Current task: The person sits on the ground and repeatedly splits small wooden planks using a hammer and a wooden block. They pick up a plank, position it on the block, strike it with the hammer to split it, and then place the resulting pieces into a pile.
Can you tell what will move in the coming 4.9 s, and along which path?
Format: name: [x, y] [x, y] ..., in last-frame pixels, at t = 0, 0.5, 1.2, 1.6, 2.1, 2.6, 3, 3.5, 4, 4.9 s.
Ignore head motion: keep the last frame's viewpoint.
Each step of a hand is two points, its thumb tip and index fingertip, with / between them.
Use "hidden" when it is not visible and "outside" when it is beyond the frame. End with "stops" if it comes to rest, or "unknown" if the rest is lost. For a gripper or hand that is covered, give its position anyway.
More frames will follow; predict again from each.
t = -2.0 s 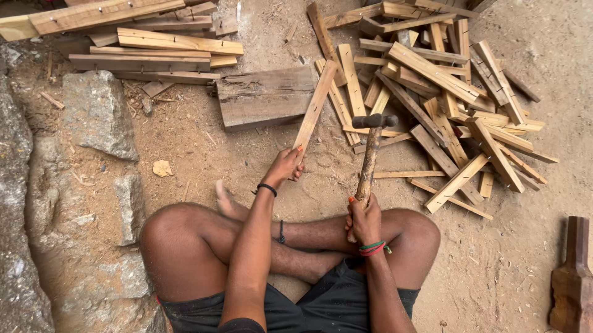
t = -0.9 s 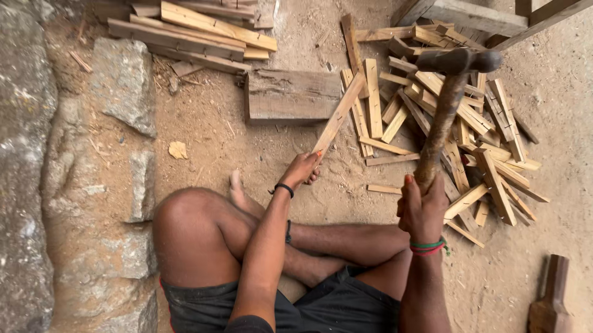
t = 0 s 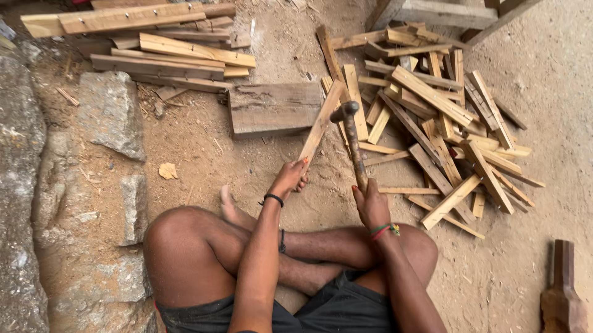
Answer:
ball-peen hammer with wooden handle: [356, 151] [343, 155] [359, 152] [350, 159] [341, 160] [363, 176] [365, 170] [364, 169] [367, 171] [362, 154]
pinkish-tan wooden slat with nails: [319, 128] [318, 131] [319, 129] [320, 132] [317, 130] [268, 120] [279, 161] [282, 160] [289, 150] [295, 161]
left hand: [303, 159]/[307, 170] [302, 161]/[307, 171] [302, 164]/[306, 175] [303, 163]/[308, 172] [302, 163]/[306, 172] [288, 158]/[298, 157] [318, 182]/[317, 178] [269, 171]/[256, 155] [278, 173]/[275, 177] [292, 182]/[293, 189]
right hand: [353, 185]/[364, 186] [340, 189]/[350, 190] [347, 196]/[357, 198] [341, 195]/[352, 196] [337, 195]/[349, 197] [352, 189]/[354, 195] [353, 187]/[355, 194] [351, 186]/[354, 192] [353, 187]/[356, 192] [339, 197]/[349, 200]

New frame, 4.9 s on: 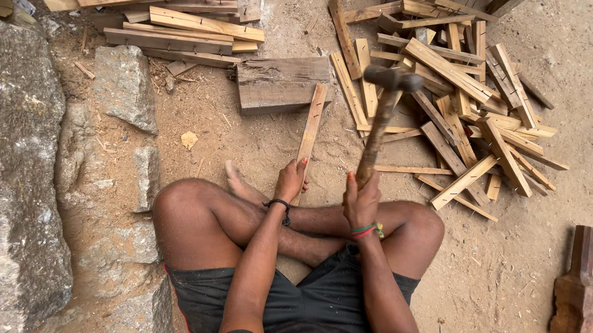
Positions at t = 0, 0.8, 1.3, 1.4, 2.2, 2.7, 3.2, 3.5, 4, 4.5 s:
ball-peen hammer with wooden handle: [377, 132] [339, 127] [341, 138] [353, 133] [358, 139] [340, 139] [336, 142] [368, 147] [353, 134] [338, 145]
right hand: [351, 175]/[361, 178] [334, 168]/[342, 168] [334, 172]/[345, 173] [343, 175]/[351, 179] [346, 178]/[358, 177] [340, 172]/[353, 170] [335, 174]/[348, 172] [349, 192]/[358, 195] [339, 180]/[346, 185] [331, 190]/[339, 191]

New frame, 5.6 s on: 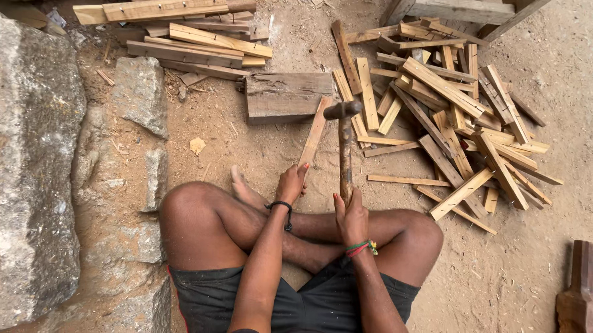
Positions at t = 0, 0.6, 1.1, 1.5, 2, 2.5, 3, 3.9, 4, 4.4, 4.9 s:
ball-peen hammer with wooden handle: [345, 153] [334, 156] [352, 180] [354, 174] [354, 168] [356, 169] [355, 166] [351, 170] [348, 170] [348, 169] [347, 193]
pinkish-tan wooden slat with nails: [309, 149] [306, 149] [312, 130] [245, 33] [176, 41] stops
pale yellow wooden slat: [348, 98] [348, 98] [348, 98] [348, 98] [348, 98] [357, 97] [344, 74] outside stops
brown wooden slat with nails: [347, 57] [347, 57] [347, 57] [347, 57] [347, 57] [347, 57] [347, 57] [345, 54] [340, 56] [309, 44] [300, 124]
left hand: [306, 166]/[306, 175] [304, 166]/[304, 174] [302, 163]/[297, 167] [221, 49]/[203, 48] [258, 78]/[249, 65] [352, 98]/[359, 97] [351, 77]/[351, 79] [337, 37]/[352, 35] [337, 44]/[347, 41] [311, 36]/[310, 38] [292, 144]/[287, 126]
right hand: [338, 196]/[349, 193] [330, 192]/[343, 193] [342, 193]/[346, 201] [344, 188]/[350, 196] [345, 188]/[349, 195] [352, 189]/[351, 192] [349, 185]/[350, 191] [348, 188]/[347, 187] [343, 192]/[343, 191] [341, 188]/[343, 192] [338, 210]/[341, 217]

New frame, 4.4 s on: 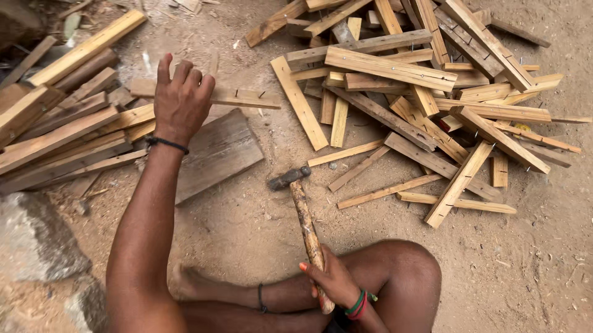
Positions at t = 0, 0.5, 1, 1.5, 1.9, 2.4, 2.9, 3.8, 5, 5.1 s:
ball-peen hammer with wooden handle: [308, 229] [317, 251] [318, 236] [318, 237] [313, 232] [313, 231] [313, 227] [310, 231] [417, 150] [401, 144]
brown wooden slat with nails: [206, 93] [242, 178] [247, 204] [253, 196] [264, 189] [275, 173] [262, 153] [253, 159] [261, 167] [261, 167]
left hand: [204, 84]/[203, 89] [241, 207]/[226, 191] [242, 236]/[209, 208] [225, 224]/[216, 213] [249, 222]/[235, 201] [257, 205]/[243, 193] [262, 205]/[241, 200] [244, 195]/[238, 196] [246, 201]/[233, 204] [243, 201]/[232, 204]
right hand: [303, 265]/[309, 258] [311, 277]/[318, 279] [314, 260]/[321, 260] [315, 257]/[321, 256] [314, 249]/[316, 250] [317, 246]/[315, 250] [317, 243]/[317, 246] [311, 263]/[315, 256] [381, 219]/[391, 217] [368, 212]/[379, 209]

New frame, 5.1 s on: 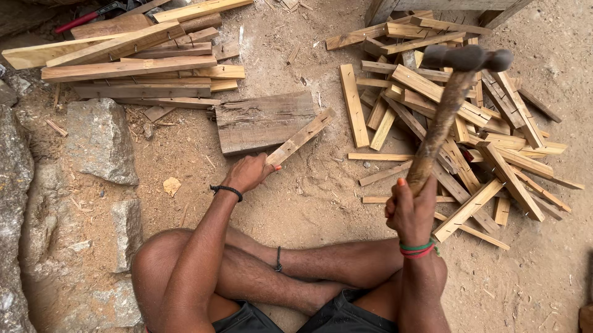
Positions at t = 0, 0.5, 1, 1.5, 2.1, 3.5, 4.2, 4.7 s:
ball-peen hammer with wooden handle: [440, 125] [424, 124] [365, 142] [333, 152] [340, 159] [344, 166] [326, 155] [338, 163]
brown wooden slat with nails: [296, 142] [298, 136] [292, 142] [286, 146] [304, 152] [304, 150] [298, 151] [303, 147]
left hand: [275, 165]/[262, 168] [275, 162]/[262, 165] [276, 165]/[261, 169] [277, 167]/[266, 171] [298, 183]/[302, 183] [297, 181]/[298, 186] [293, 179]/[296, 181] [296, 180]/[296, 181]
right hand: [399, 180]/[408, 180] [388, 184]/[399, 182] [355, 190]/[367, 186] [338, 194]/[348, 186] [335, 203]/[345, 200] [335, 211]/[348, 208] [332, 194]/[344, 191] [335, 205]/[348, 203]

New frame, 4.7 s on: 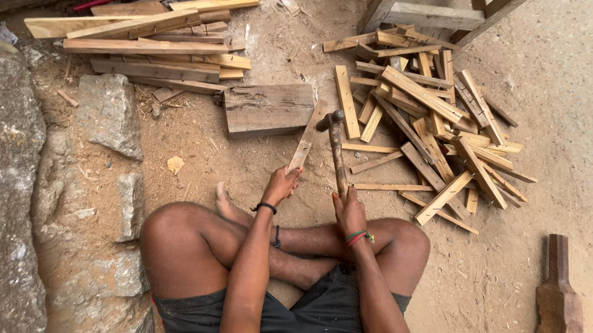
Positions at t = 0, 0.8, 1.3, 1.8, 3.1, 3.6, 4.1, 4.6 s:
ball-peen hammer with wooden handle: [338, 157] [382, 153] [334, 147] [334, 163] [347, 164] [334, 161] [333, 191] [335, 189]
brown wooden slat with nails: [306, 142] [320, 116] [317, 116] [319, 121] [318, 126] [316, 127] [285, 91] [272, 120]
left hand: [298, 172]/[297, 174] [308, 147]/[310, 150] [311, 148]/[310, 154] [311, 150]/[311, 155] [313, 150]/[310, 160] [309, 150]/[308, 158] [293, 135]/[295, 142] [315, 132]/[321, 135]
right hand: [335, 196]/[347, 195] [358, 194]/[364, 197] [331, 187]/[341, 184] [332, 198]/[343, 194] [338, 202]/[350, 200] [333, 201]/[344, 201] [329, 210]/[333, 216] [333, 203]/[333, 209]

